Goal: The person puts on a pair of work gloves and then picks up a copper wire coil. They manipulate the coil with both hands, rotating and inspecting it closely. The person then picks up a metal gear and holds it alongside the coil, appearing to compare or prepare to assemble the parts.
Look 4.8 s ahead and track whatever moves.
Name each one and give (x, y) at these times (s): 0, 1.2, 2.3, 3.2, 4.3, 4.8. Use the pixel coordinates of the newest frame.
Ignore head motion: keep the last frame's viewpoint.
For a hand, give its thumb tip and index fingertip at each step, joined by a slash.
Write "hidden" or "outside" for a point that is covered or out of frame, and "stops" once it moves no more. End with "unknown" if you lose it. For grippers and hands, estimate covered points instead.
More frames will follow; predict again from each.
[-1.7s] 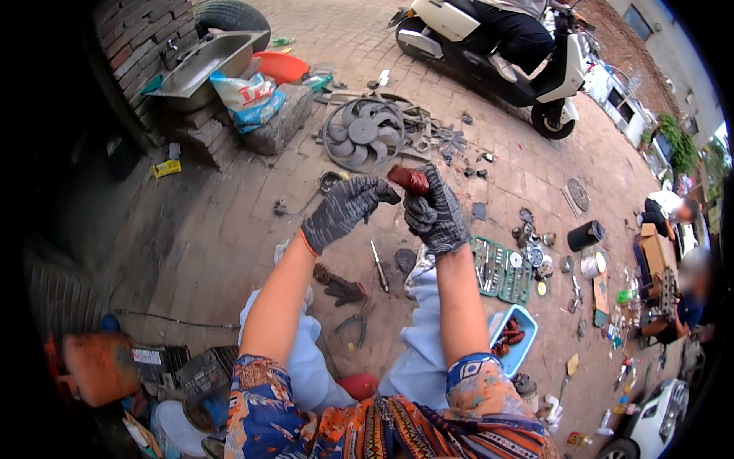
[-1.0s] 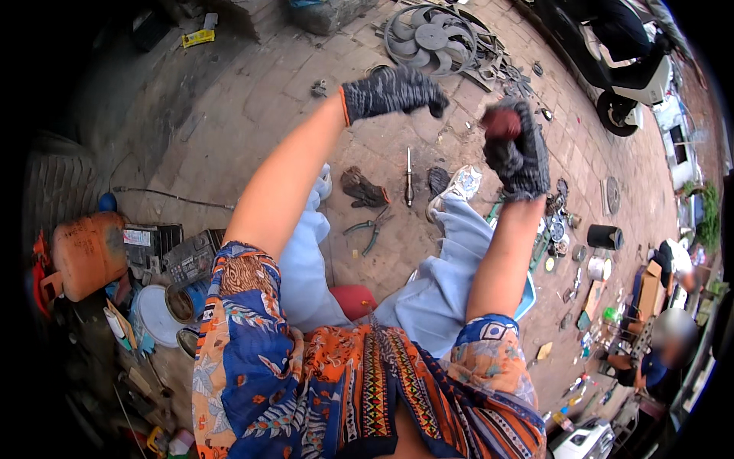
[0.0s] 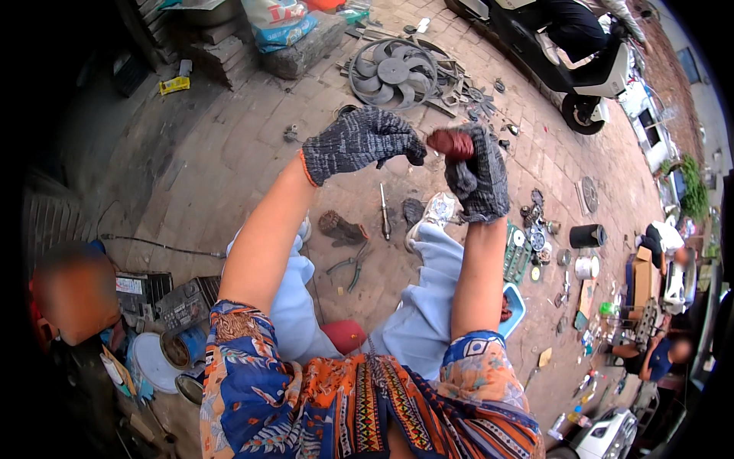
copper wire coil: (452, 143) (481, 135) (438, 123) (450, 122) (404, 143) (406, 125)
left hand: (408, 148)/(413, 153) (420, 151)/(427, 150) (425, 165)/(430, 160) (434, 147)/(442, 147) (392, 164)/(404, 136) (396, 117)/(422, 104)
right hand: (456, 149)/(449, 141) (496, 129)/(469, 142) (463, 127)/(458, 127) (445, 131)/(456, 123) (384, 179)/(364, 159) (441, 140)/(398, 117)

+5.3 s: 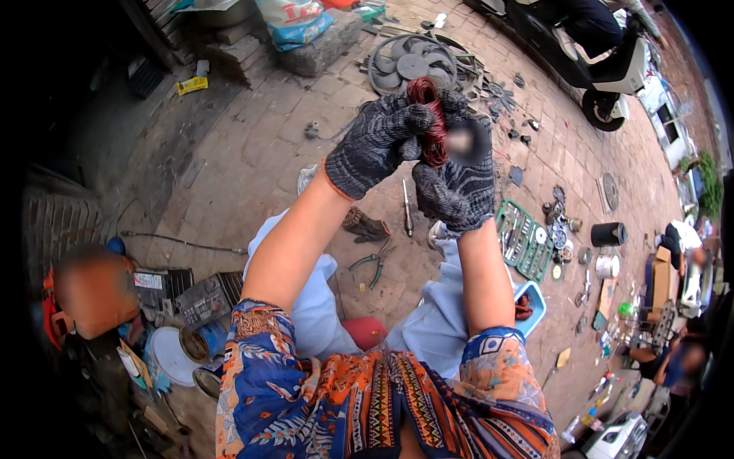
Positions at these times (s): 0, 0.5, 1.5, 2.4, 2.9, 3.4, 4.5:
copper wire coil: (429, 119) (454, 155) (422, 117) (432, 118) (425, 112) (437, 126) (436, 115)
left hand: (421, 115)/(437, 101) (446, 170)/(464, 153) (415, 96)/(441, 98) (431, 123)/(432, 107) (429, 126)/(428, 98) (433, 141)/(439, 104) (420, 110)/(431, 99)
right hand: (431, 153)/(431, 112) (475, 148)/(426, 131) (449, 139)/(407, 141) (443, 135)/(453, 106) (447, 140)/(448, 105) (505, 121)/(493, 93) (440, 135)/(456, 108)

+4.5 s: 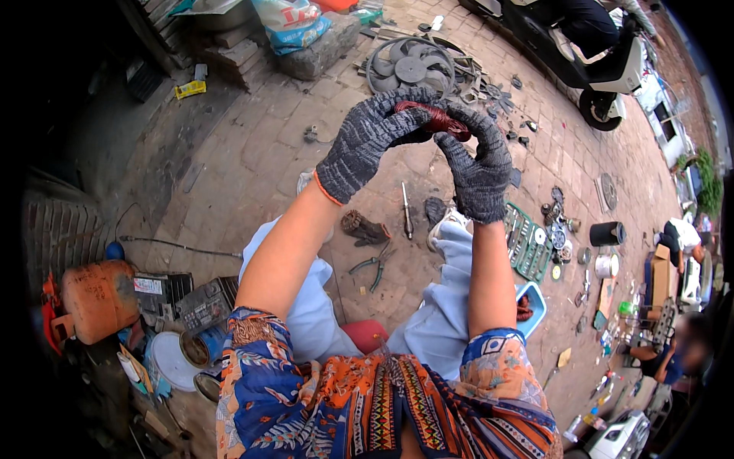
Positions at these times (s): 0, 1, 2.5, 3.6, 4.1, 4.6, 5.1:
copper wire coil: (435, 119) hidden (387, 139) (379, 139) (380, 166) (394, 152) (394, 157)
gear-like metal motor rotor: hidden hidden (441, 174) (438, 160) (429, 151) stops
left hand: (419, 114)/(429, 103) (252, 82)/(258, 93) (418, 158)/(428, 134) (411, 152)/(410, 137) (396, 132)/(407, 133) (424, 172)/(421, 133) (427, 192)/(417, 128)
right hand: (439, 139)/(455, 113) (365, 148)/(365, 154) (412, 187)/(406, 173) (452, 169)/(447, 174) (442, 171)/(444, 175) (434, 186)/(450, 158) (442, 180)/(446, 171)

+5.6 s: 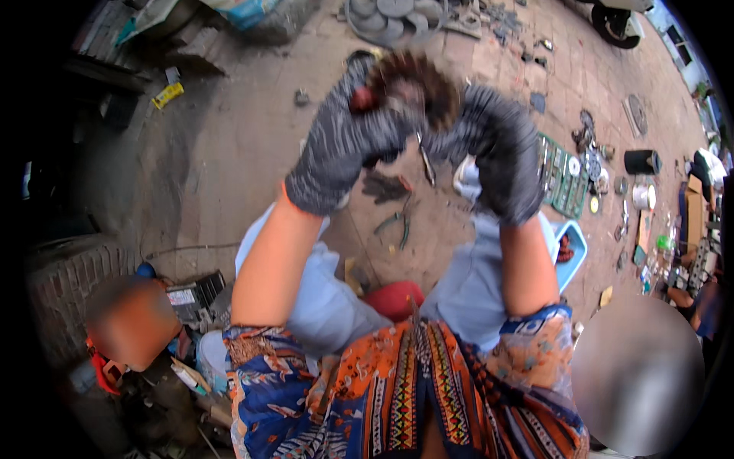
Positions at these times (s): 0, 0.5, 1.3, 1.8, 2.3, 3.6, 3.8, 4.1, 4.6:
copper wire coil: (362, 100) (296, 100) (263, 91) (256, 65) (249, 74) (278, 74) (288, 74) (304, 72) (339, 77)
gear-like metal motor rotor: (413, 92) (369, 66) (296, 33) (331, 21) (318, 38) (345, 46) (355, 51) (361, 47) (398, 63)
screwdriver: (425, 161) (425, 161) (418, 131) (375, 5) (340, 40) (445, 28) (430, 67) (409, 138) (418, 169)
left hand: (402, 121)/(402, 76) (225, 32)/(249, 18) (218, 53)/(241, 46) (321, 50)/(277, 7) (301, 57)/(271, 14) (327, 60)/(313, 37) (346, 71)/(321, 37) (373, 71)/(355, 41) (400, 96)/(378, 45)
right hand: (471, 111)/(450, 100) (429, 135)/(432, 134) (414, 139)/(415, 140) (469, 66)/(453, 54) (448, 99)/(451, 72) (478, 73)/(472, 68) (445, 90)/(447, 83) (414, 147)/(422, 141) (442, 54)/(446, 21)

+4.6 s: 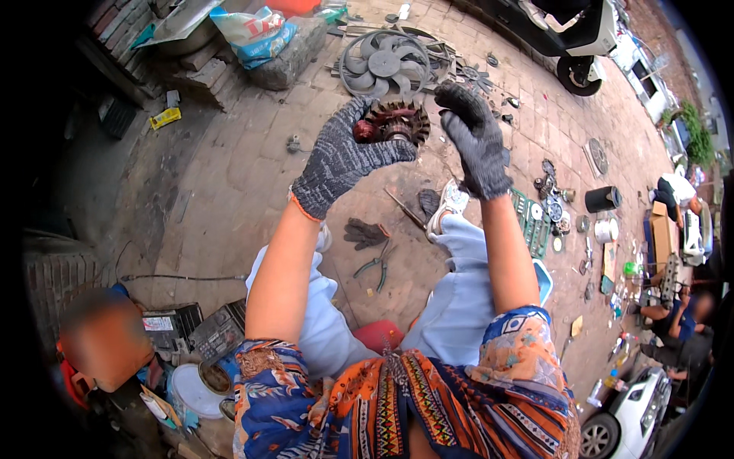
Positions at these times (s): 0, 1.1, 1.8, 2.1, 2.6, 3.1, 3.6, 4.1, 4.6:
copper wire coil: (365, 131) (379, 155) (366, 143) (349, 127) (351, 129) (353, 131) (356, 135) (369, 129) (387, 143)
gear-like metal motor rotor: (398, 124) (396, 142) (386, 142) (381, 168) (355, 199) (351, 183) (380, 167) stops
left hand: (409, 150)/(394, 111) (388, 167)/(392, 130) (381, 165)/(380, 135) (362, 146)/(364, 128) (401, 118)/(404, 128) (389, 72)/(394, 65) (373, 82)/(383, 83) (343, 94)/(369, 80) (380, 110)/(402, 81)
right hand: (437, 121)/(441, 95) (402, 104)/(396, 107) (408, 80)/(409, 89) (421, 63)/(420, 78) (491, 59)/(486, 69) (553, 68)/(558, 96) (543, 73)/(548, 99) (424, 118)/(412, 122) (398, 140)/(386, 114)

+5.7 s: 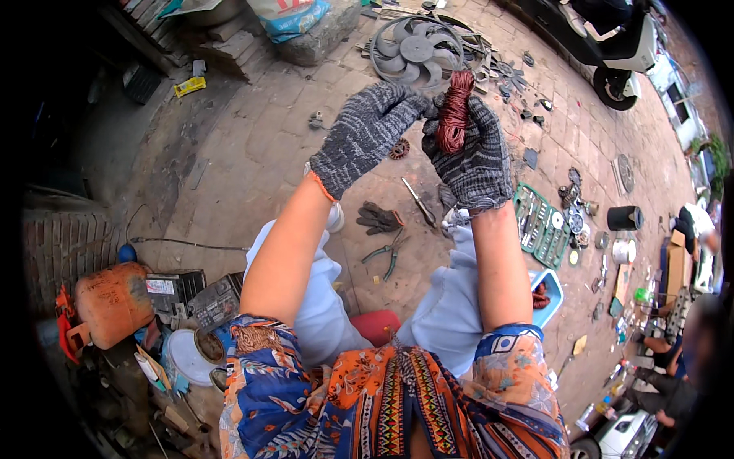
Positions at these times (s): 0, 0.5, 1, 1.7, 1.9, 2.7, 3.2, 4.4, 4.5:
copper wire coil: (454, 112) (451, 114) (445, 110) (443, 106) (439, 107) (423, 110) (416, 117) (421, 138) (422, 139)
left hand: (409, 110)/(417, 101) (394, 111)/(395, 105) (401, 123)/(408, 118) (406, 119)/(391, 115) (406, 119)/(390, 116) (401, 116)/(383, 110) (401, 115)/(396, 104) (402, 132)/(402, 112) (402, 129)/(401, 111)
right hand: (472, 104)/(445, 98) (462, 103)/(443, 99) (447, 107)/(435, 100) (452, 109)/(443, 99) (448, 113)/(442, 100) (434, 118)/(430, 114) (417, 153)/(414, 123) (402, 149)/(408, 136) (402, 150)/(409, 134)

